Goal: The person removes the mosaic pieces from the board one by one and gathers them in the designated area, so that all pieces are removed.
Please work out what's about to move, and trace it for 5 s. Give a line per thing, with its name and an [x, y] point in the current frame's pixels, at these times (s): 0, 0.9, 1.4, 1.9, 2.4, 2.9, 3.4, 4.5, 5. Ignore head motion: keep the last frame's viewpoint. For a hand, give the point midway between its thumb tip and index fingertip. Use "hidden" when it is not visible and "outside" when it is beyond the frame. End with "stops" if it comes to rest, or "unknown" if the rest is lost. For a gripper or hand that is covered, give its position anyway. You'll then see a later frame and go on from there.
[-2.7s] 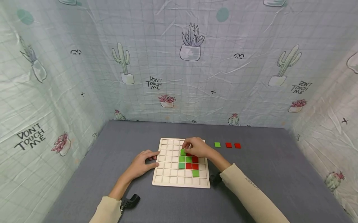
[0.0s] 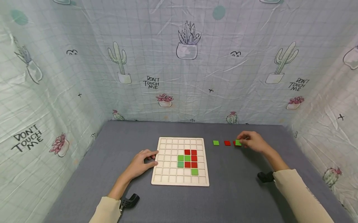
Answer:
green square tile: [238, 142] [247, 144] stops
right hand: [237, 141] [246, 142] [245, 143] [244, 143] [242, 144] [244, 142] [239, 140] [218, 145] [205, 148]

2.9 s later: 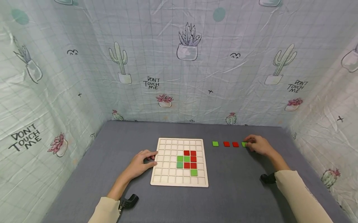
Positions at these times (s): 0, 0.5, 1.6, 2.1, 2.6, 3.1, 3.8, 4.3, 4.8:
right hand: [244, 143] [239, 141] [217, 146] [205, 149] [194, 149] [188, 151] stops

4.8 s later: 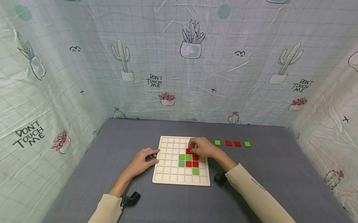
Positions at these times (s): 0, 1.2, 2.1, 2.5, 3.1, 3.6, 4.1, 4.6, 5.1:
red square tile: [189, 151] [214, 151] [220, 151] stops
right hand: [189, 151] [214, 149] [220, 151] [219, 151] [218, 152] [218, 149] [209, 148] [197, 149] [195, 151]

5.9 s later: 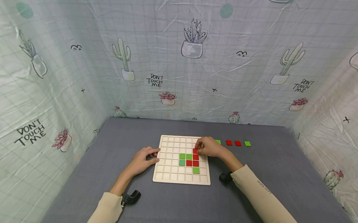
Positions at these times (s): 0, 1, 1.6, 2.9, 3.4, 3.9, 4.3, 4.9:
red square tile: [195, 151] [195, 151] [200, 149] [214, 149] [223, 149] [231, 151] stops
right hand: [195, 152] [195, 149] [199, 147] [214, 147] [223, 147] [231, 149] stops

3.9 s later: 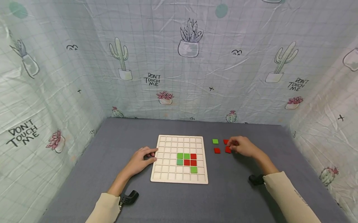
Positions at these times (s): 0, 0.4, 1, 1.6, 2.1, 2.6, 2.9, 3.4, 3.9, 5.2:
right hand: [228, 148] [229, 149] [229, 150] [219, 146] [200, 148] [188, 150] [185, 152] [183, 155] [182, 155] [180, 155]

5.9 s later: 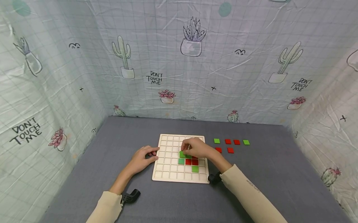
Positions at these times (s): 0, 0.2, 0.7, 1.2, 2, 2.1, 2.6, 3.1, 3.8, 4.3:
green square tile: [182, 154] [186, 153] [197, 151] [207, 150] [218, 149] [220, 148] [233, 148] [240, 149] stops
right hand: [182, 153] [185, 151] [196, 150] [206, 149] [219, 148] [221, 147] [233, 147] [240, 148] stops

